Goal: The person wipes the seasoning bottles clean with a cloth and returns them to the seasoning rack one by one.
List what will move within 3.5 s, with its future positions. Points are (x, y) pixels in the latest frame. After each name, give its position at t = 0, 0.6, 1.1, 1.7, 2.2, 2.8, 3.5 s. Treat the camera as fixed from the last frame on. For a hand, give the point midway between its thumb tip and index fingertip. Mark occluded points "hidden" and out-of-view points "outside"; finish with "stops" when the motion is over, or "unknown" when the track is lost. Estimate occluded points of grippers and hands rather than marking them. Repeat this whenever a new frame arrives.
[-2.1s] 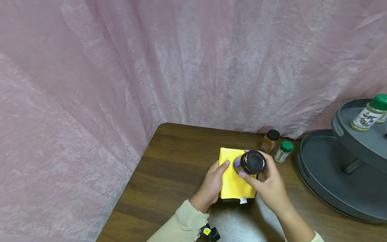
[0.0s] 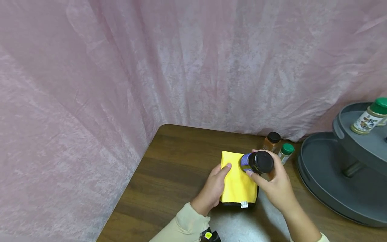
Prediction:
dark jar with blue label: (257, 162) (247, 169) (253, 165) (248, 169) (251, 167) (264, 162) (308, 143)
left hand: (232, 164) (229, 161) (228, 161) (228, 160) (230, 161) (226, 158) (225, 157)
right hand: (251, 162) (242, 169) (247, 165) (243, 168) (247, 165) (260, 157) (305, 137)

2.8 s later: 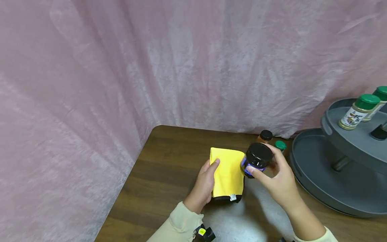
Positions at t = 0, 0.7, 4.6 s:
dark jar with blue label: (256, 160) (297, 140) hidden
right hand: (252, 156) (294, 135) unknown

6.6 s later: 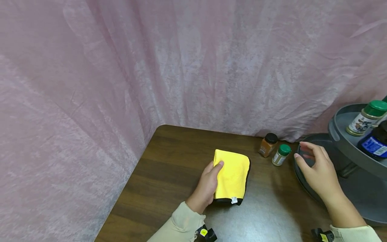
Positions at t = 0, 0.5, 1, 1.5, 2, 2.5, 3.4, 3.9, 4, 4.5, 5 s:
yellow cloth: (232, 176) (232, 177) (232, 176) (232, 177) (231, 176) (228, 172) (226, 166) (229, 168) (229, 168) (230, 168) (230, 165)
green-capped spice bottle: (281, 155) (281, 155) (281, 155) (279, 156) (275, 156) (256, 166) (243, 173) (244, 172) (245, 172) (247, 171) (244, 176)
left hand: (223, 160) (224, 161) (223, 161) (223, 160) (222, 160) (220, 157) (224, 161) (228, 167) (229, 167) (231, 166) (232, 163)
right hand: (295, 148) (285, 151) (279, 153) (277, 154) (271, 154) (250, 164) (236, 172) (236, 172) (237, 171) (238, 170) (234, 175)

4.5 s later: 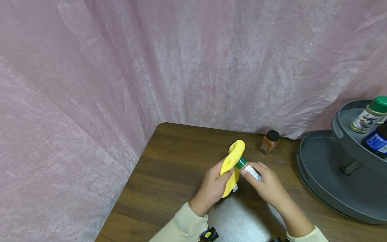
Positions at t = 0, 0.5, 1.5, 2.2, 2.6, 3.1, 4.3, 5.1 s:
green-capped spice bottle: (249, 169) (246, 175) (247, 177) (247, 174) (246, 176) (245, 177) (237, 172) (244, 168)

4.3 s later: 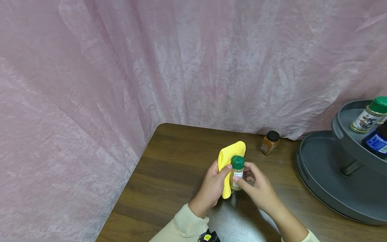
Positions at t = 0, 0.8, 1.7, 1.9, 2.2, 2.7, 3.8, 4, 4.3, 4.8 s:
yellow cloth: (229, 161) (236, 166) (239, 168) (239, 169) (233, 164) (233, 164) (230, 164) (230, 164) (233, 164) (236, 167)
green-capped spice bottle: (237, 173) (244, 168) (251, 165) (249, 165) (242, 166) (240, 170) (238, 169) (238, 169) (242, 166) (246, 163)
left hand: (230, 161) (236, 162) (240, 165) (239, 165) (234, 161) (233, 160) (232, 159) (231, 158) (233, 159) (235, 162)
right hand: (233, 171) (239, 167) (245, 163) (244, 162) (239, 162) (237, 167) (239, 165) (239, 166) (242, 163) (245, 161)

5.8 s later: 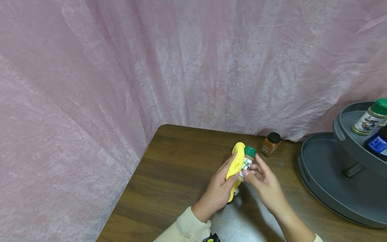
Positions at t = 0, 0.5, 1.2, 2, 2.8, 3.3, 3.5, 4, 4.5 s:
green-capped spice bottle: (246, 164) (243, 165) (242, 167) (238, 169) (247, 163) (238, 171) (243, 167) (244, 166) (238, 171)
left hand: (236, 162) (231, 160) (233, 161) (229, 159) (234, 162) (230, 159) (233, 162) (233, 161) (230, 159)
right hand: (248, 162) (241, 164) (242, 164) (237, 166) (244, 162) (236, 170) (240, 166) (240, 164) (237, 167)

